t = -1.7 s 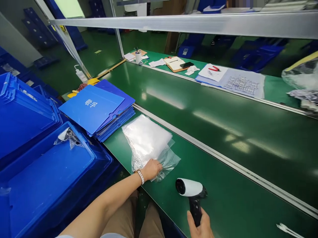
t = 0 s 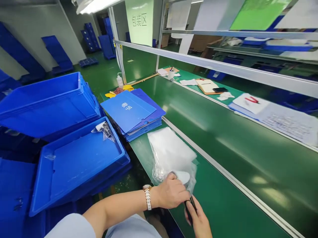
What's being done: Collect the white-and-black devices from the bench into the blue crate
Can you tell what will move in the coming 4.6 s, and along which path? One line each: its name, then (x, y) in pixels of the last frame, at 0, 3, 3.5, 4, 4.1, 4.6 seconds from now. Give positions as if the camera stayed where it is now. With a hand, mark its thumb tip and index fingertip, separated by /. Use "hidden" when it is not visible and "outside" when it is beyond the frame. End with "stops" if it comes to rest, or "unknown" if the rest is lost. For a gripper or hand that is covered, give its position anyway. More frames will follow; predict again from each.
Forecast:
white-and-black hair dryer: hidden hidden outside outside outside (304, 203)

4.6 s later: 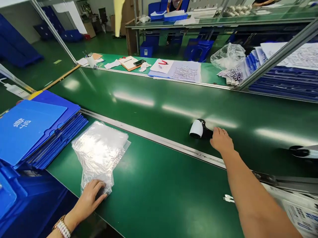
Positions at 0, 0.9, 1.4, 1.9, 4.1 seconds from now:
white-and-black hair dryer: (200, 130) hidden hidden hidden outside
left hand: (106, 192)/(106, 187) outside/(133, 232) outside outside outside

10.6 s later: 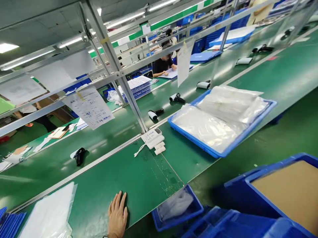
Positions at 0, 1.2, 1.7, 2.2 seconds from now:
white-and-black hair dryer: (155, 116) hidden (164, 109) outside

